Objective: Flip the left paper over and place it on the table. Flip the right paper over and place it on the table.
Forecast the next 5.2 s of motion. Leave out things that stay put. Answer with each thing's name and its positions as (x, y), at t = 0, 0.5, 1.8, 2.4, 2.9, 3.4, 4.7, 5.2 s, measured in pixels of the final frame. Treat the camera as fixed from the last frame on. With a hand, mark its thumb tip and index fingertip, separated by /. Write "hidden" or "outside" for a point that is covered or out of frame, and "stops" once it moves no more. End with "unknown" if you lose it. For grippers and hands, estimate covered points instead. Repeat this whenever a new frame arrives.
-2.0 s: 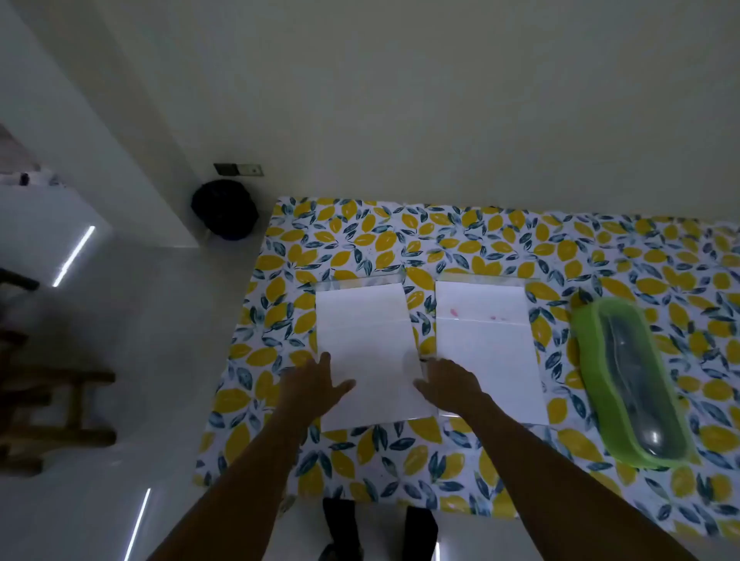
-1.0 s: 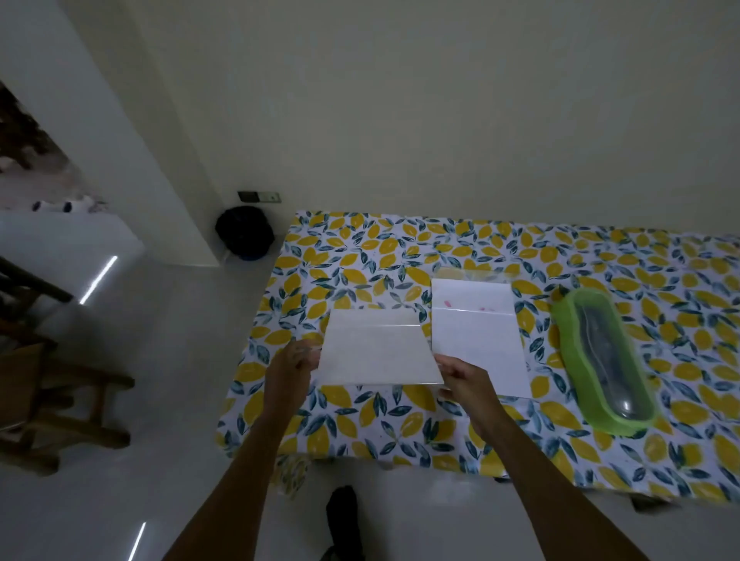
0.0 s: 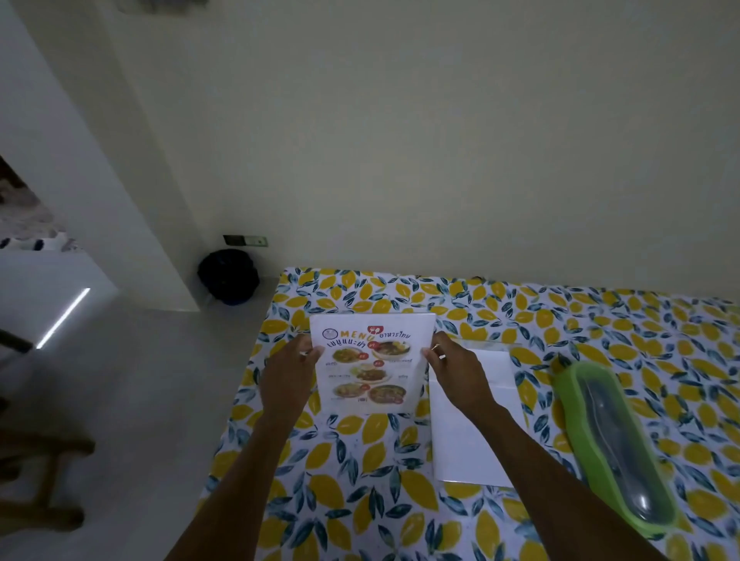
Chinese food menu in clear stand: (476, 414) (476, 414) (476, 414) (476, 414) (476, 414) (487, 409) (511, 363) (508, 361)
left hand: (320, 344)/(314, 347) (321, 339)/(317, 339) (336, 390)/(299, 368) (453, 475)/(407, 437) (478, 460)/(435, 434) (489, 447)/(440, 423) (478, 338)/(455, 325) (468, 355)/(450, 345)
right hand: (425, 348)/(435, 355) (421, 347)/(428, 353) (432, 382)/(448, 355) (516, 470)/(523, 430) (532, 466)/(540, 438) (560, 474)/(541, 441) (570, 352)/(578, 348) (562, 354)/(572, 353)

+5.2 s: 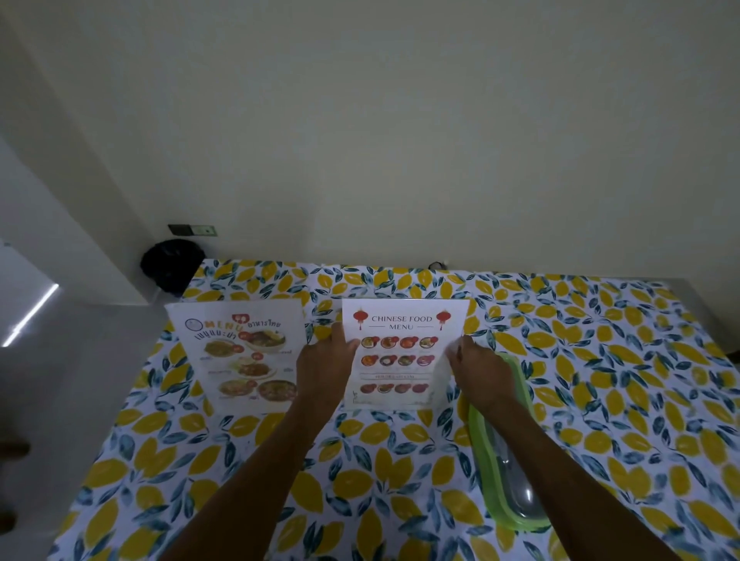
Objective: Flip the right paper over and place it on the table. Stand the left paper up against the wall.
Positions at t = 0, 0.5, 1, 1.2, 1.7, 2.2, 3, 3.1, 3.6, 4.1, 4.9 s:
Thai food menu in clear stand: (246, 361) (246, 361) (246, 361) (246, 361) (246, 361) (260, 360) (220, 270) (215, 252) (220, 226) stops
left hand: (354, 351)/(334, 342) (377, 398)/(340, 365) (346, 481)/(297, 438) (316, 485)/(266, 435) (228, 412)/(195, 397) (203, 388)/(199, 375) (168, 290)/(155, 289) (167, 272)/(155, 267) (179, 237)/(174, 236) (185, 248)/(178, 246) (190, 241)/(182, 230)
right hand: (450, 348)/(464, 346) (460, 394)/(477, 365) (405, 457)/(415, 416) (378, 455)/(389, 416) (306, 400)/(326, 375) (301, 375)/(319, 367) (265, 285)/(283, 284) (260, 266)/(274, 270) (258, 238)/(270, 241) (260, 246)/(273, 245) (253, 249)/(266, 246)

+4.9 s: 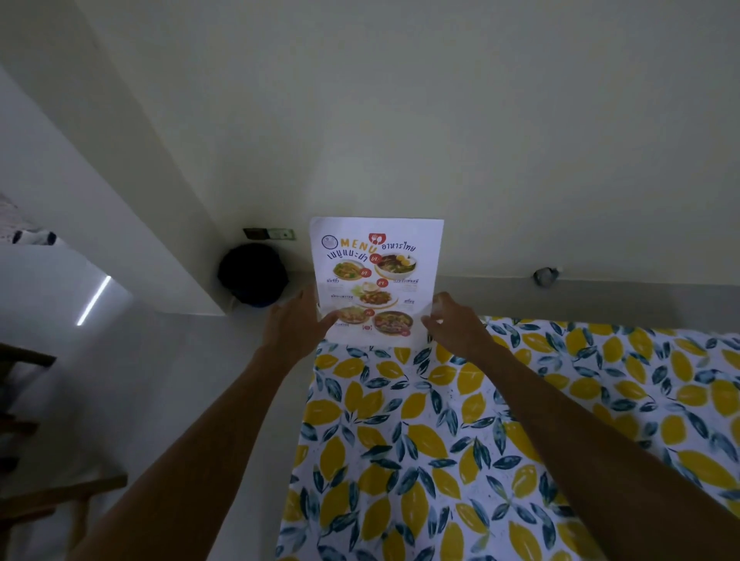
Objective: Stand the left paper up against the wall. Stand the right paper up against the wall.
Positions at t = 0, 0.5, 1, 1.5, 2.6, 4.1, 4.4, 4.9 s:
left hand: (341, 311)/(323, 290) (337, 311)/(304, 290) (371, 408)/(321, 368) outside outside/(623, 533) outside outside outside
right hand: (423, 317)/(434, 308) (444, 324)/(457, 307) (461, 406)/(474, 357) outside outside outside outside outside

